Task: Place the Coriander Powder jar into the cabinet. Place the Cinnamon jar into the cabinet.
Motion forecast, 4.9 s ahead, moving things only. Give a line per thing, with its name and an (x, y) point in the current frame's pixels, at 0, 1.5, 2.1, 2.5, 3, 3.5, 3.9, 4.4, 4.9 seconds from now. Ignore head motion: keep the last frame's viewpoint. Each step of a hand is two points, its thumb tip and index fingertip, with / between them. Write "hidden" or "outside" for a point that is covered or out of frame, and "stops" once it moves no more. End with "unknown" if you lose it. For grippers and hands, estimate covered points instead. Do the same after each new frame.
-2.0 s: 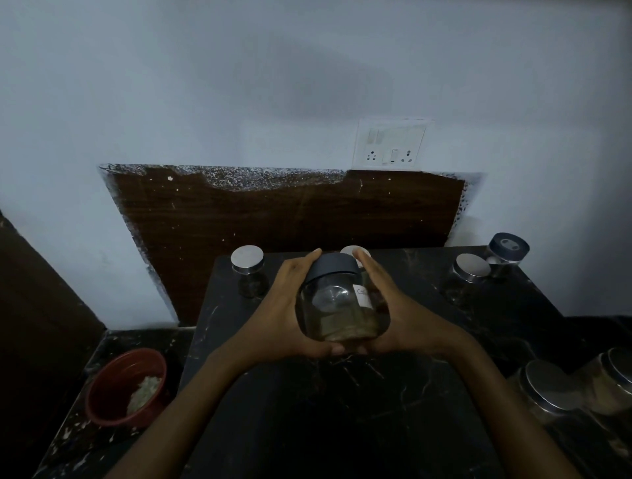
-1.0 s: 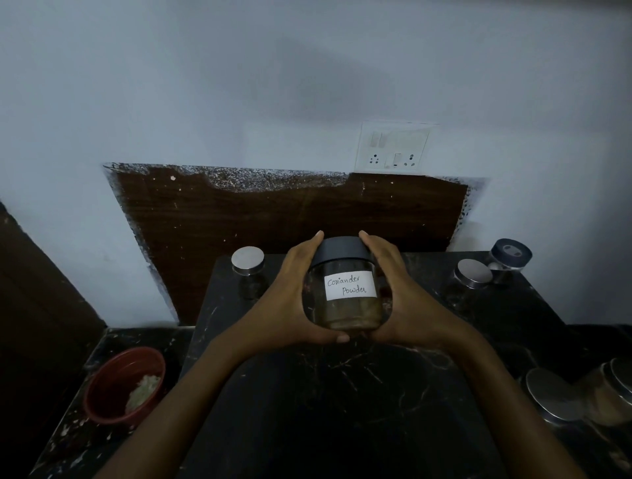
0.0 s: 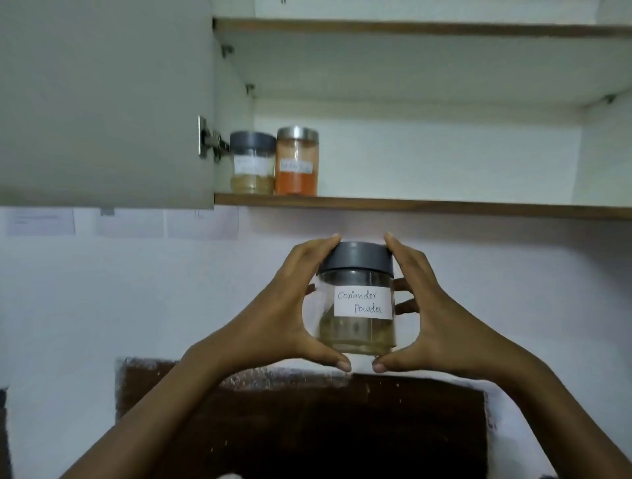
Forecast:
coriander powder jar with grey lid: (357, 298) (343, 163) stops
left hand: (351, 365)/(342, 235) (331, 190)/(328, 121) (354, 190)/(341, 135) (410, 360)/(413, 311) outside outside outside outside outside
right hand: (371, 369)/(385, 232) (348, 195)/(356, 125) (339, 204)/(363, 140) (416, 373)/(422, 307) outside outside outside outside outside

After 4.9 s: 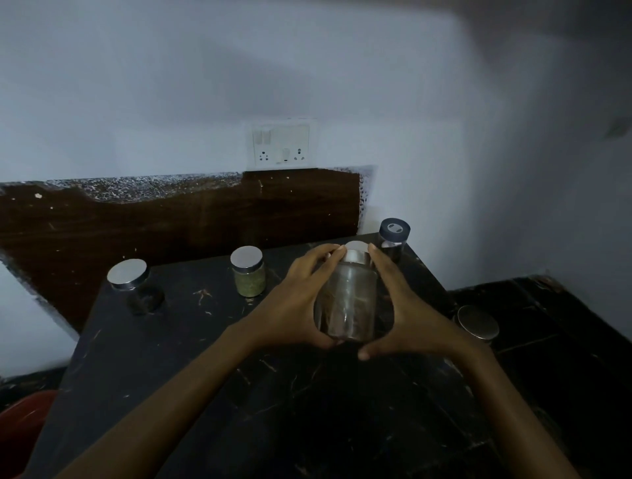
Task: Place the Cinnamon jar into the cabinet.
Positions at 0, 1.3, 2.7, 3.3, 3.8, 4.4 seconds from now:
cinnamon jar with steel lid: (351, 296) (346, 294) (334, 279) (222, 91) outside outside
left hand: (347, 342)/(346, 244) (348, 344)/(339, 242) (330, 336)/(318, 226) (238, 187)/(228, 26) outside outside
right hand: (355, 350)/(369, 248) (344, 348)/(365, 242) (333, 337)/(351, 230) (252, 191)/(273, 23) outside outside

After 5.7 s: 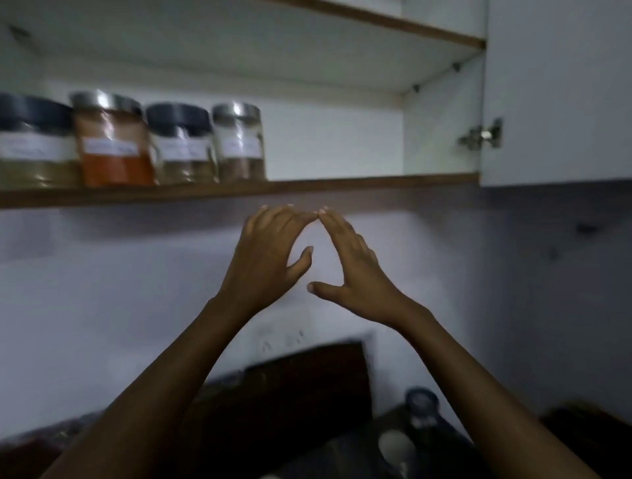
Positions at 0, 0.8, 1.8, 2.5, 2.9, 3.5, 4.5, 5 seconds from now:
left hand: (309, 246)/(313, 215) outside outside outside outside outside outside outside
right hand: (304, 281)/(320, 208) outside outside outside outside outside outside outside

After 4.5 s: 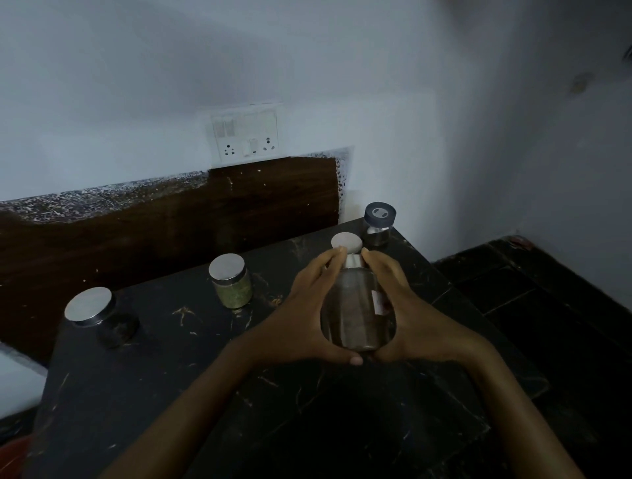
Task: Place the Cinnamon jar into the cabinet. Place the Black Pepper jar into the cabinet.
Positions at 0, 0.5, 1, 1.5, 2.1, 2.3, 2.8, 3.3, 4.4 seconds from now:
cinnamon jar with steel lid: (355, 303) (353, 303) (354, 299) (332, 289) (206, 1) outside outside outside hidden
left hand: (363, 361)/(347, 246) (354, 365)/(328, 248) (352, 358)/(328, 242) (330, 355)/(308, 229) (193, 128)/outside outside outside outside (267, 94)/(269, 4)
right hand: (362, 357)/(366, 245) (370, 362)/(365, 251) (367, 359)/(367, 241) (347, 353)/(348, 231) (245, 140)/outside outside outside outside (275, 99)/outside

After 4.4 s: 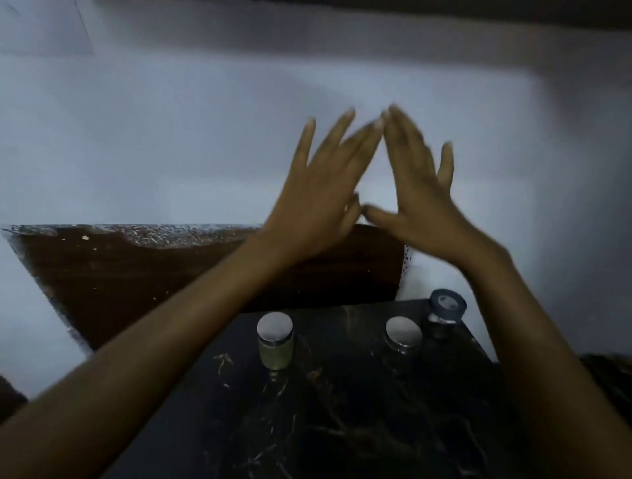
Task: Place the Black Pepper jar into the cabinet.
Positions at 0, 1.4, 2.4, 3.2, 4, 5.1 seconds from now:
black pepper jar with grey lid: (443, 312) (450, 308) (452, 380) outside outside outside
left hand: (352, 195)/(371, 123) (435, 323)/(441, 295) (447, 417)/(451, 323) outside/(340, 367) outside/(307, 386) outside/(305, 368)
right hand: (358, 202)/(388, 114) (437, 313)/(448, 298) (453, 342)/(451, 343) outside/(428, 399) outside/(395, 400) outside/(360, 395)

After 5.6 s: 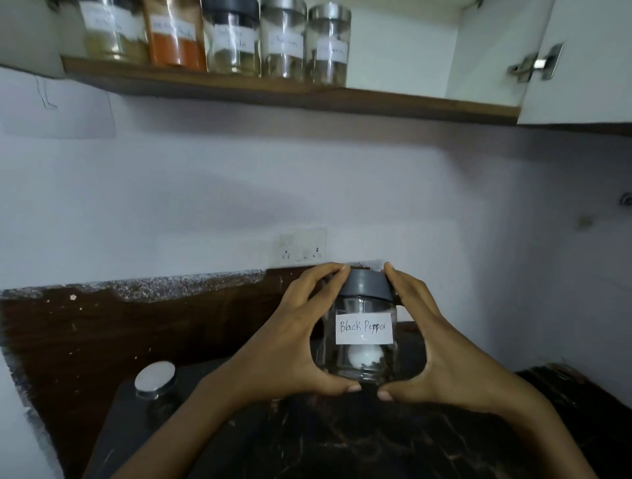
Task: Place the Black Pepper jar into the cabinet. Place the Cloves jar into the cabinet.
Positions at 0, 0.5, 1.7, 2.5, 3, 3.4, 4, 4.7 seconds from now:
black pepper jar with grey lid: (363, 325) (388, 132) (375, 59) (370, 64) (370, 64) hidden hidden hidden
left hand: (363, 390)/(353, 262) (380, 189)/(397, 51) (370, 80)/(371, 2) (374, 81)/(375, 30) (355, 237)/(358, 204) (367, 360)/(369, 324) (370, 372)/(370, 333) (377, 359)/(375, 311)
right hand: (374, 397)/(385, 262) (394, 192)/(420, 66) (380, 96)/(393, 18) (376, 94)/(403, 31) (354, 236)/(365, 199) (358, 365)/(369, 328) (387, 371)/(396, 343) (390, 327)/(393, 317)

